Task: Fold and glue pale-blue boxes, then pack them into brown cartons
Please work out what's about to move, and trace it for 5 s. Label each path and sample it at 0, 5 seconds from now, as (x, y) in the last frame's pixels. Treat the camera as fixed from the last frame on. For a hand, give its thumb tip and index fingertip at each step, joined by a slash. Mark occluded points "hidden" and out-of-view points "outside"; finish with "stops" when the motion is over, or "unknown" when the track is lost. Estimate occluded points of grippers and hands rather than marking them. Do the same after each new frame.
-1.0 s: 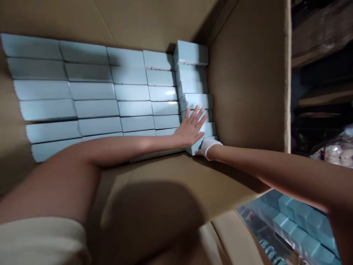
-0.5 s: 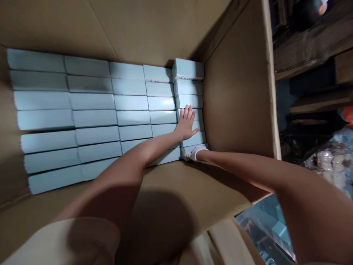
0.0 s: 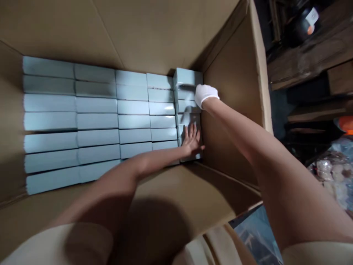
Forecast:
left hand: (204, 147)/(198, 130) (279, 221)/(278, 209)
right hand: (194, 95)/(198, 93) (287, 243)/(285, 241)

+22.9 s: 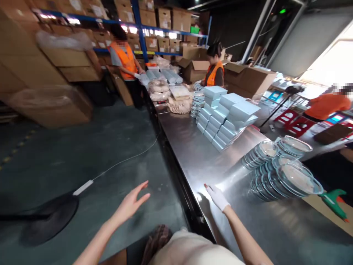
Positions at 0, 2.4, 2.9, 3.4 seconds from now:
stack of pale-blue boxes: (234, 126) hidden (198, 130) (203, 137)
stack of pale-blue boxes: (222, 116) hidden (190, 116) (190, 116)
stack of pale-blue boxes: (210, 105) hidden (176, 100) (176, 100)

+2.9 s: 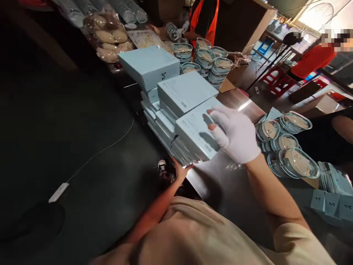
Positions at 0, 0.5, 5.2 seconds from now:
stack of pale-blue boxes: (199, 134) (209, 148) hidden
left hand: (190, 165)/(172, 156) (191, 170)/(176, 162) unknown
right hand: (209, 127)/(211, 116) (206, 155)/(210, 136) unknown

